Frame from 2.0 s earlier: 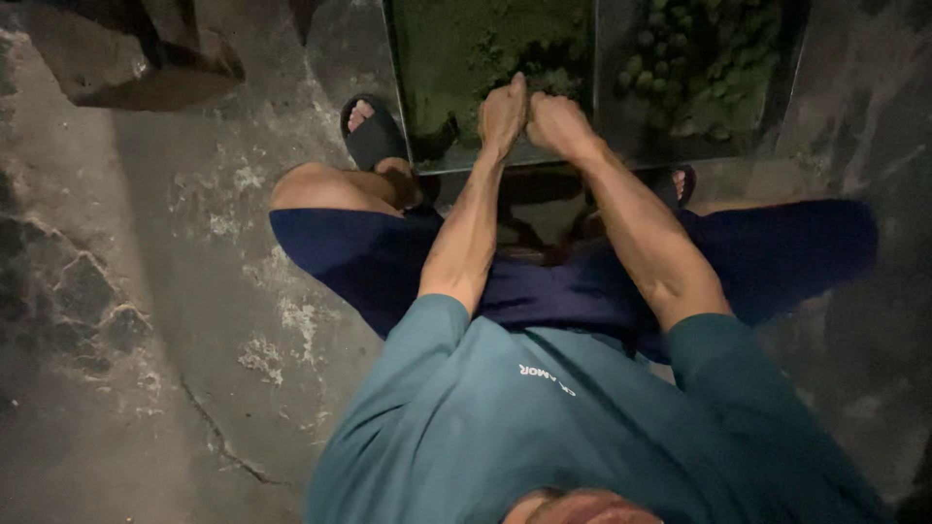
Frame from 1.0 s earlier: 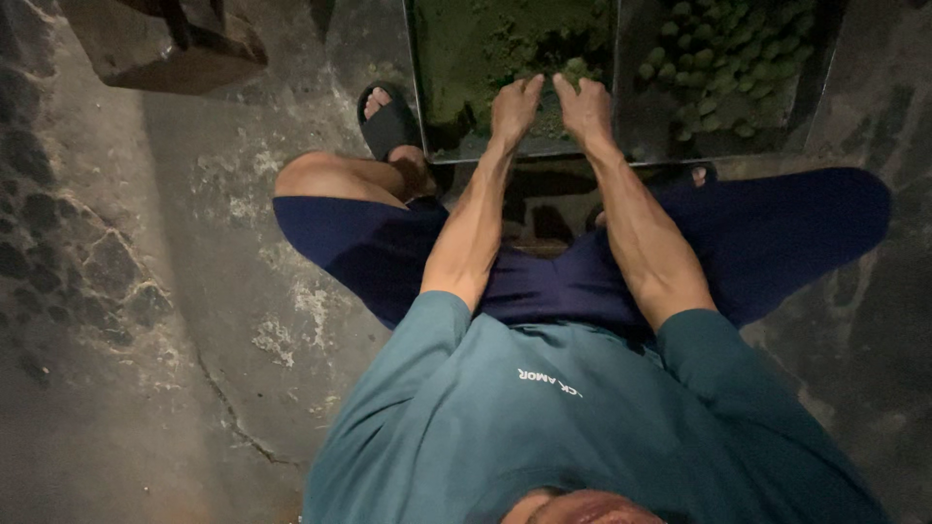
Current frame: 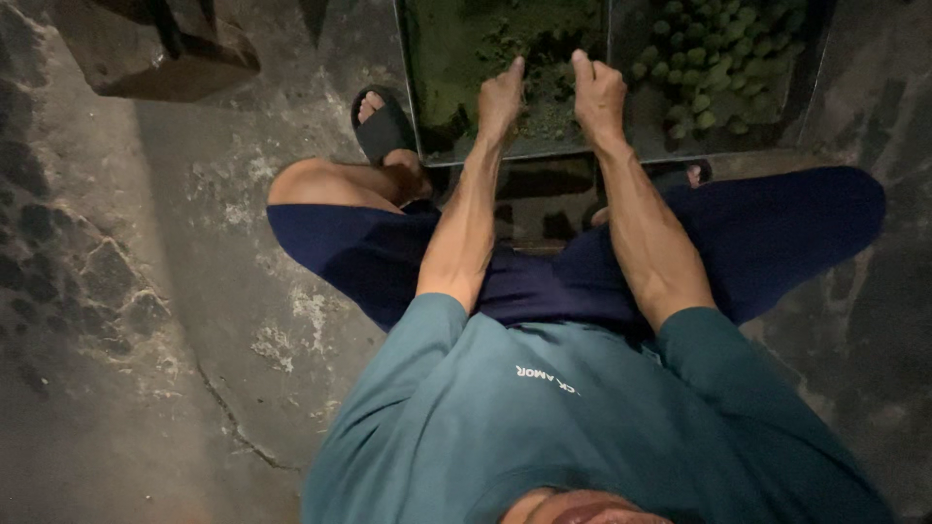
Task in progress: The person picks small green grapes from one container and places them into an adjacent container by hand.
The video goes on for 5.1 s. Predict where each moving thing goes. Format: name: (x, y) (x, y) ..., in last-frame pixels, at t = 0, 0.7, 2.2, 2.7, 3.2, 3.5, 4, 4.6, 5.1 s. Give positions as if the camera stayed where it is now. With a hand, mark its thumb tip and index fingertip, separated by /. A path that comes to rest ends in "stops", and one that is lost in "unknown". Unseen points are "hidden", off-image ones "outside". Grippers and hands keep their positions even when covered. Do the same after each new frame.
small green ball: hidden hidden (578, 86) (593, 79) (577, 89) (584, 86) (597, 80) (588, 92) (588, 96)
small green ball: hidden hidden (515, 95) (512, 80) (517, 89) (510, 89) (498, 89) (495, 92) (498, 102)
left hand: (518, 60)/(517, 95) (501, 65)/(514, 86) (512, 72)/(519, 67) (500, 59)/(519, 60) (508, 62)/(525, 67) (484, 63)/(504, 67) (479, 66)/(503, 73) (479, 60)/(496, 79) (481, 76)/(504, 86)
right hand: (578, 64)/(586, 92) (582, 62)/(588, 93) (574, 79)/(574, 76) (601, 51)/(597, 51) (584, 62)/(579, 65) (611, 49)/(601, 80) (613, 44)/(594, 70) (596, 51)/(585, 82) (600, 59)/(580, 85)

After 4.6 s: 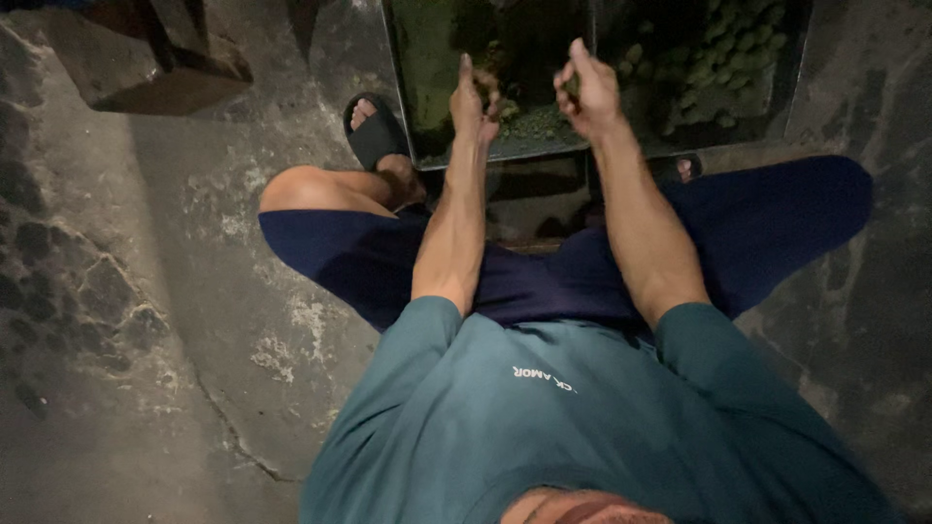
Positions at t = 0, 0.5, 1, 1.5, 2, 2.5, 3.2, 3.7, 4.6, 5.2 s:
small green ball: (482, 92) (486, 101) (485, 91) (508, 92) (589, 70) hidden hidden hidden hidden hidden
left hand: (464, 61)/(482, 78) (467, 76)/(491, 85) (468, 68)/(489, 80) (489, 68)/(514, 71) (457, 68)/(459, 57) (469, 69)/(471, 55) (439, 93)/(440, 89) (485, 100)/(468, 75) (467, 79)/(466, 72) (461, 76)/(459, 62)
right hand: (580, 45)/(570, 76) (584, 53)/(565, 79) (582, 50)/(563, 75) (624, 40)/(638, 17) (611, 47)/(589, 54) (616, 60)/(597, 61) (571, 53)/(576, 47) (513, 86)/(504, 56) (515, 119)/(518, 100) (568, 128)/(563, 118)

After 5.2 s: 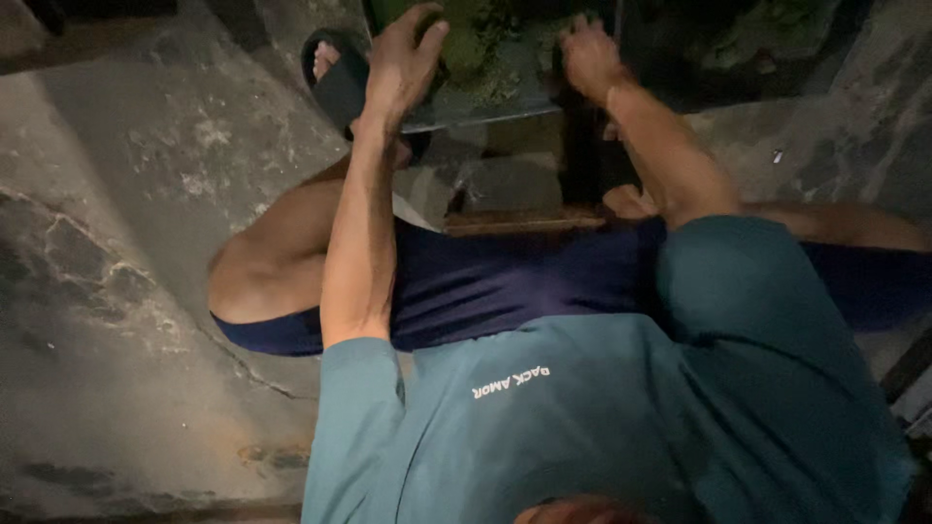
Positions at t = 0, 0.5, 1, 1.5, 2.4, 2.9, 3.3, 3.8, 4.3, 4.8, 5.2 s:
left hand: (439, 27)/(434, 1) (443, 27)/(442, 7) (440, 24)/(437, 5) (464, 35)/(458, 29) outside/(497, 3) outside/(505, 29) (531, 10)/(510, 5) (513, 15)/outside (493, 5)/(499, 10) outside outside/(484, 30)
right hand: (582, 55)/(576, 40) (545, 57)/(547, 36) (581, 66)/(580, 52) (583, 7)/outside (542, 20)/(541, 7) outside (549, 5)/(564, 5) outside (553, 1)/outside outside outside

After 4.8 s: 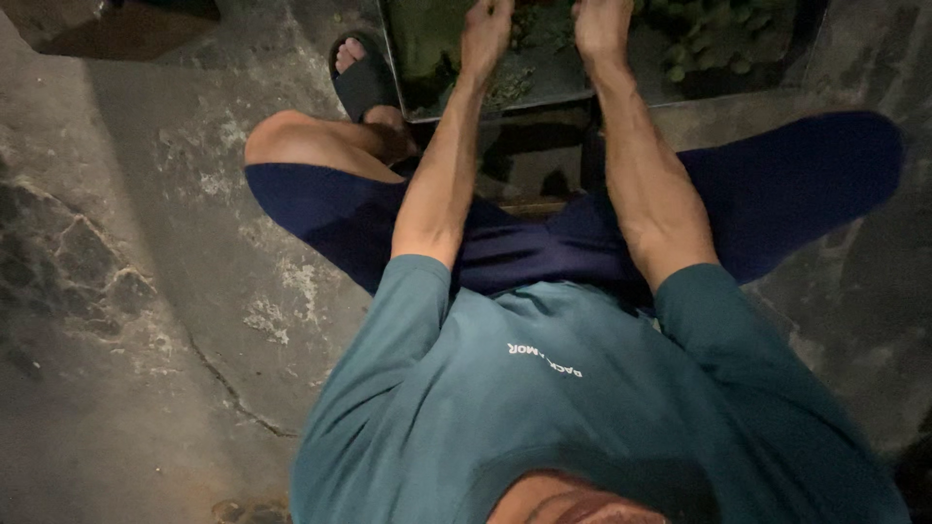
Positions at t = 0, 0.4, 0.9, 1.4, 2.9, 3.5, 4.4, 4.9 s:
small green ball: hidden (593, 10) (583, 1) outside hidden hidden hidden hidden
small green ball: hidden (501, 27) (494, 22) outside hidden (500, 38) (565, 47) hidden
left hand: (504, 2)/(505, 5) outside/(501, 25) (485, 2)/(499, 12) outside outside/(505, 24) outside/(498, 26) (539, 7)/(569, 19) (479, 18)/(478, 21)
right hand: outside outside outside outside outside/(582, 18) outside/(585, 23) (587, 33)/(591, 10) (621, 13)/(614, 37)

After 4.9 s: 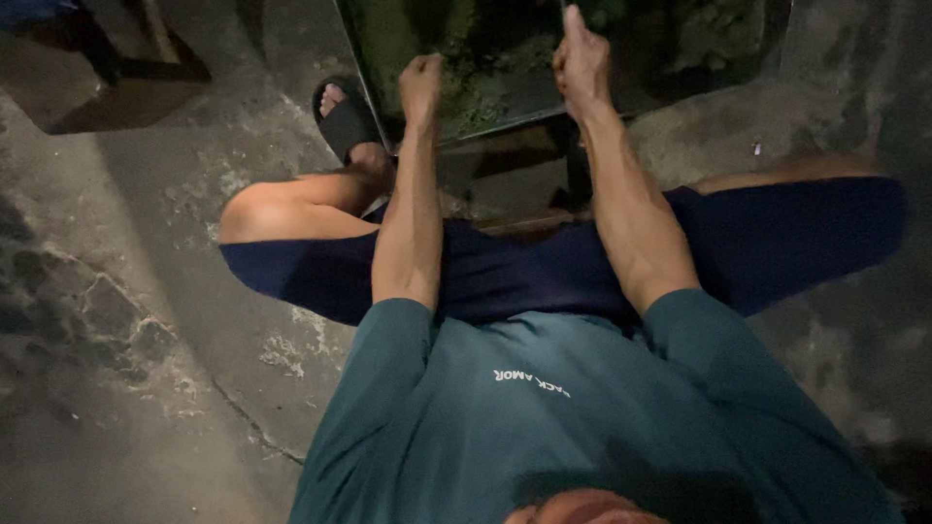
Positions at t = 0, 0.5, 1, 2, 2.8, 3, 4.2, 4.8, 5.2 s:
left hand: (438, 52)/(439, 54) (433, 66)/(418, 63) (403, 86)/(400, 80) (423, 103)/(422, 97) (434, 104)/(429, 98) (437, 99)/(433, 93) (459, 20)/(463, 57) (478, 53)/(478, 75) (479, 54)/(477, 63)
right hand: (573, 29)/(570, 52) (610, 40)/(610, 50) (491, 58)/(466, 28) (525, 116)/(530, 120) (527, 106)/(524, 102) (516, 99)/(509, 96) (488, 63)/(498, 55) (489, 43)/(520, 20) (489, 46)/(513, 56)

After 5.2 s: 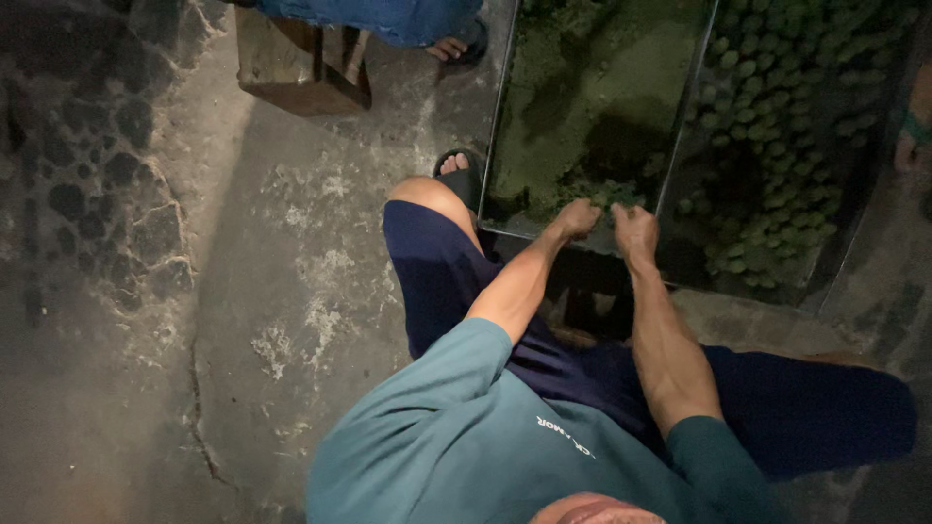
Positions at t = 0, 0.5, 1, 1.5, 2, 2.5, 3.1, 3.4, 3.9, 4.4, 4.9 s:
left hand: (604, 206)/(596, 211) (610, 198)/(599, 213) (606, 189)/(596, 206) (593, 189)/(584, 208) (580, 192)/(581, 201) (578, 189)/(586, 200) (578, 181)/(588, 198) (589, 185)/(591, 203) (584, 179)/(582, 201) (569, 176)/(567, 200) (569, 186)/(566, 209)
right hand: (615, 204)/(627, 220) (617, 204)/(634, 221) (625, 200)/(625, 218) (651, 203)/(637, 226) (660, 207)/(644, 217) (661, 203)/(643, 205) (666, 206)/(646, 212) (653, 205)/(638, 218) (636, 201)/(624, 222) (635, 203)/(621, 223) (631, 220)/(613, 240)

